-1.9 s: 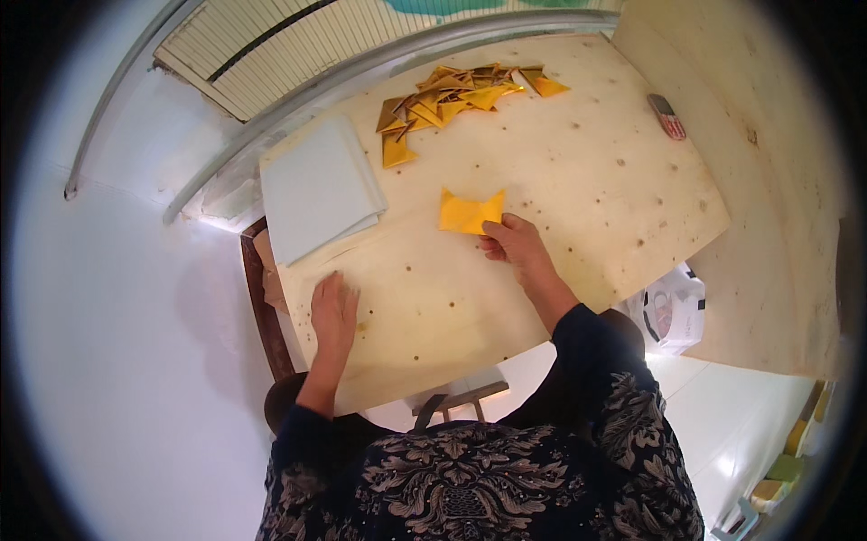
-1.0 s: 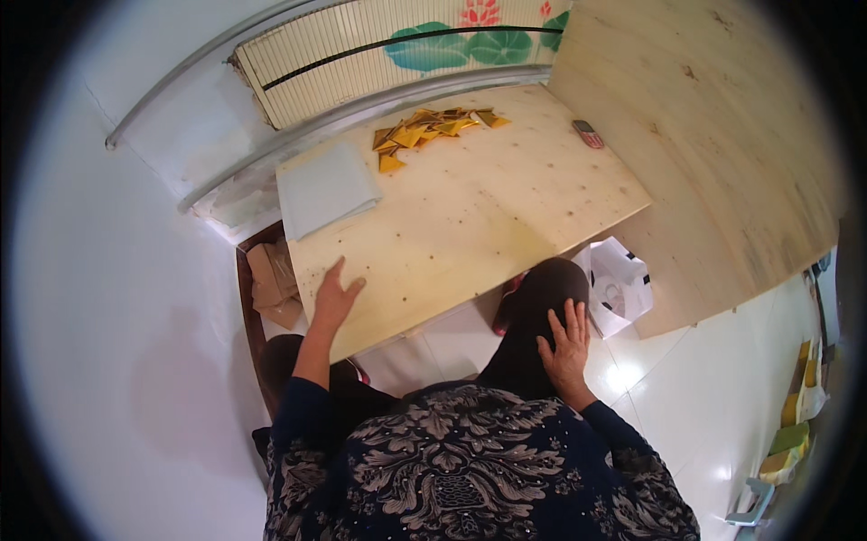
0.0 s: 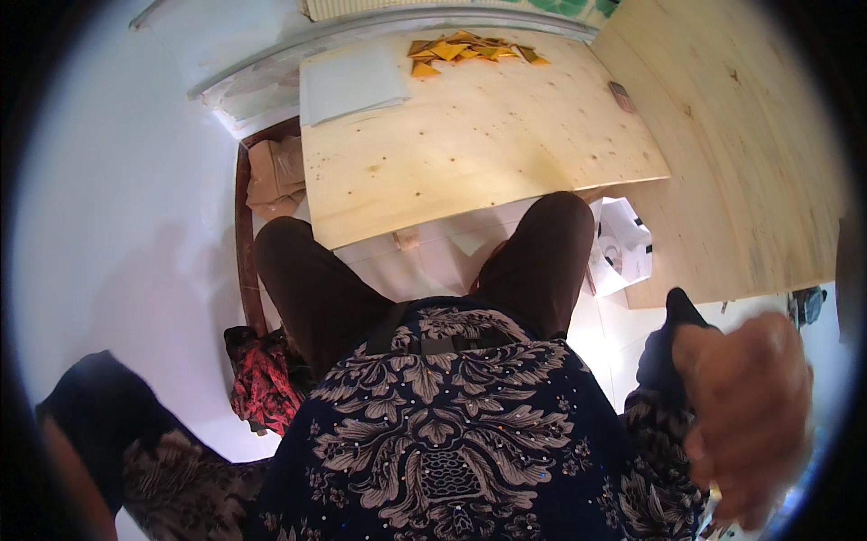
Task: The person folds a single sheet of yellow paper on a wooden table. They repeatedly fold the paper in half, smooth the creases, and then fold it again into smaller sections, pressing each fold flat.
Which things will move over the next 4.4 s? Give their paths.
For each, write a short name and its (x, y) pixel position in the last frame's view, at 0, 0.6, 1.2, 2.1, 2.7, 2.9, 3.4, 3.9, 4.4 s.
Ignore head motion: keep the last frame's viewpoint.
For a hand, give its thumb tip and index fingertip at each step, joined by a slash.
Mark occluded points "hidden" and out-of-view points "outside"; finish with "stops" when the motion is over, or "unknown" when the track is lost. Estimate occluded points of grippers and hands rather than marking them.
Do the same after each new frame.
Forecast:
right hand: (781, 371)/(777, 391) (724, 156)/(707, 150) (757, 162)/(741, 142) (773, 261)/(776, 231) (438, 256)/(437, 260) (434, 297)/(433, 287) (421, 291)/(417, 280) stops

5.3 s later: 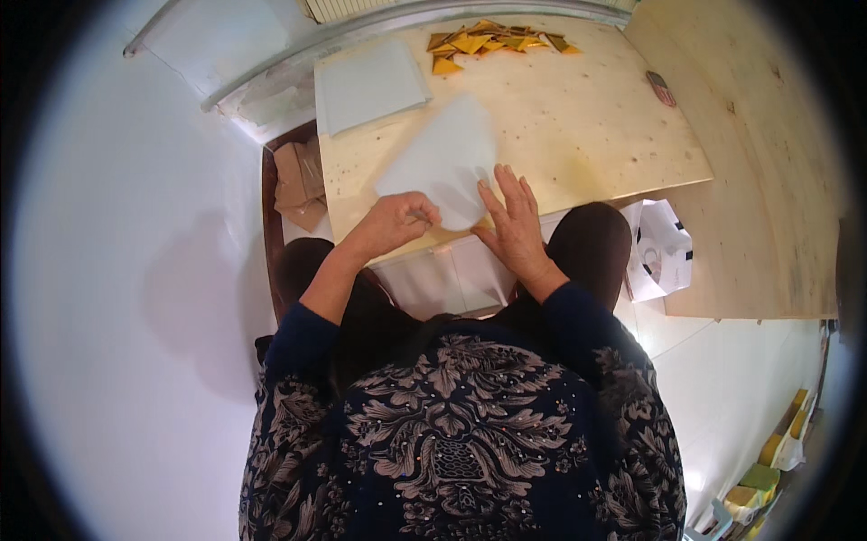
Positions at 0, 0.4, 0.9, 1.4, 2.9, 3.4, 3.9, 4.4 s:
gold foil paper sheet with white back: (443, 162) (413, 190) (419, 182) (420, 224) (489, 288) (485, 298) (488, 314) (477, 325)
left hand: (418, 222)/(429, 217) (363, 230)/(365, 223) (353, 199)/(355, 194) (451, 254)/(455, 222) (476, 272)/(466, 266) (487, 267)/(479, 254) (489, 286)/(485, 281) (485, 291)/(482, 285)
right hand: (484, 225)/(481, 187) (492, 223)/(487, 213) (485, 183)/(488, 180) (468, 253)/(471, 251) (497, 273)/(494, 259) (501, 273)/(497, 260) (498, 290)/(503, 271) (497, 296)/(501, 281)

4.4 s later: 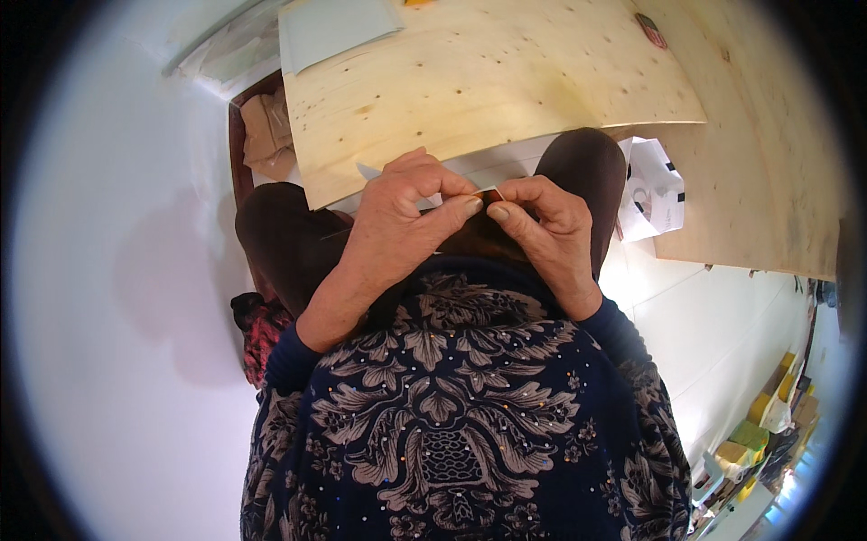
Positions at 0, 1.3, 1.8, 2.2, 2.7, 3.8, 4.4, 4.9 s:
gold foil paper sheet with white back: (467, 237) (462, 241) (462, 246) (460, 246) (458, 238) (404, 218) (404, 207) (420, 196)
left hand: (473, 207)/(469, 201) (464, 206)/(461, 196) (459, 208)/(459, 200) (457, 209)/(458, 204) (457, 198)/(454, 194) (375, 150)/(374, 148) (377, 146)/(377, 142) (398, 136)/(400, 134)
right hand: (487, 212)/(490, 196) (482, 211)/(487, 200) (473, 221)/(477, 211) (474, 224)/(478, 214) (465, 214)/(473, 202) (476, 216)/(475, 207) (488, 191)/(481, 197) (503, 174)/(497, 183)

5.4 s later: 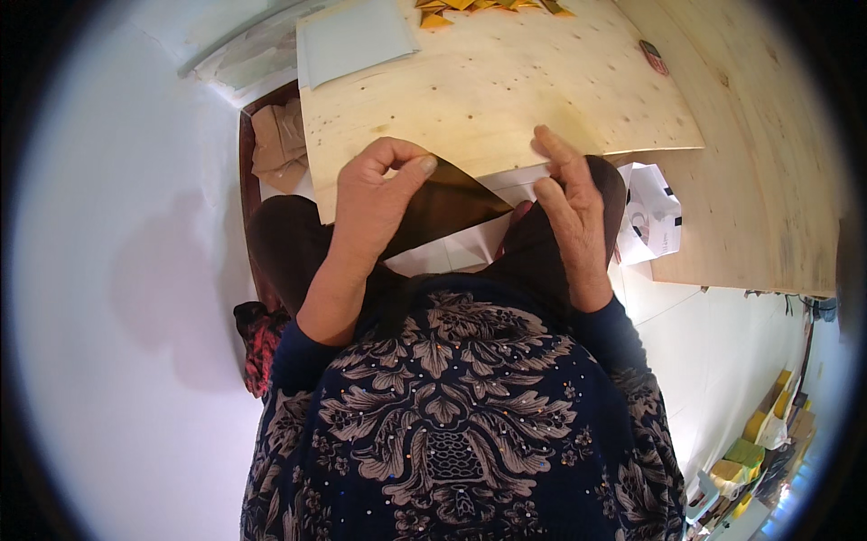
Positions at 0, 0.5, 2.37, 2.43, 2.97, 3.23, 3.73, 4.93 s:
gold foil paper sheet with white back: (440, 206) (479, 212) (568, 229) (567, 230) (566, 229) (565, 229) (560, 230) (448, 153)
left hand: (431, 164)/(427, 162) (462, 214)/(452, 192) (493, 170)/(497, 156) (489, 173)/(492, 160) (489, 173)/(492, 163) (488, 173)/(491, 163) (486, 175)/(488, 164) (357, 127)/(358, 129)
right hand: (517, 183)/(528, 145) (523, 198)/(525, 186) (675, 280)/(672, 268) (676, 279)/(673, 268) (676, 283)/(673, 269) (673, 283)/(670, 267) (668, 280)/(663, 266) (538, 137)/(536, 150)

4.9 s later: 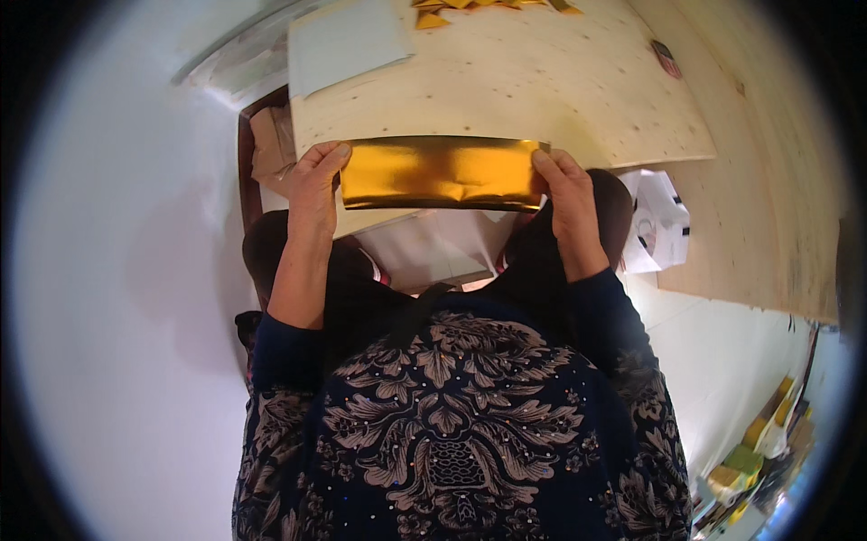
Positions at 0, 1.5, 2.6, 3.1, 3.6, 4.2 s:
gold foil paper sheet with white back: (442, 172) (419, 158) (416, 158) (411, 160) stops
left hand: (345, 145)/(347, 145) (366, 159)/(356, 162) (382, 166)/(350, 161) (384, 175)/(338, 152) (377, 177)/(336, 152) (469, 203)/(440, 159)
right hand: (538, 153)/(536, 166) (464, 149)/(475, 139) (457, 163)/(474, 144) (449, 171)/(476, 135) (454, 175)/(476, 137) (460, 169)/(475, 135)

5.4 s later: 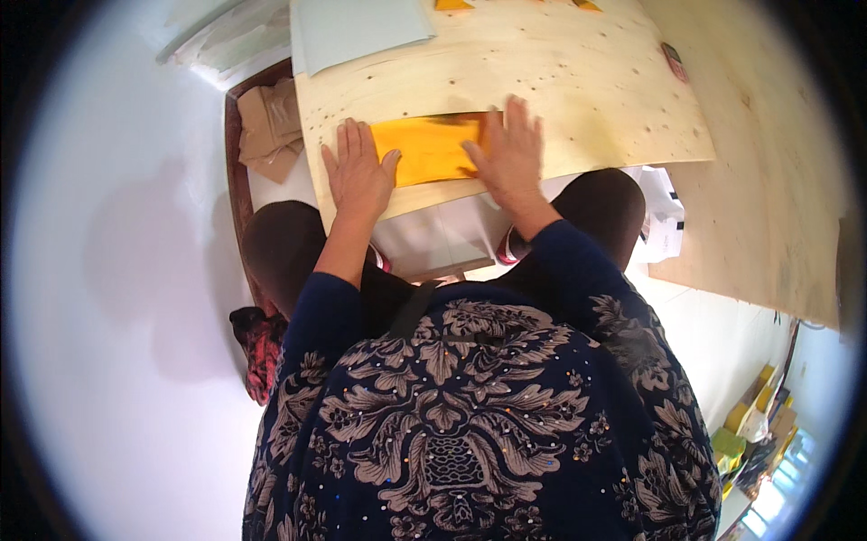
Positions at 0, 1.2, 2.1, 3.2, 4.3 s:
gold foil paper sheet with white back: (429, 149) (420, 151) (430, 152) (413, 150) (413, 167)
left hand: (394, 152)/(360, 122) (509, 148)/(488, 109) (394, 152)/(368, 120) (383, 160)/(345, 131) (377, 183)/(342, 155)
right hand: (455, 146)/(481, 107) (471, 156)/(472, 117) (392, 153)/(400, 116) unknown

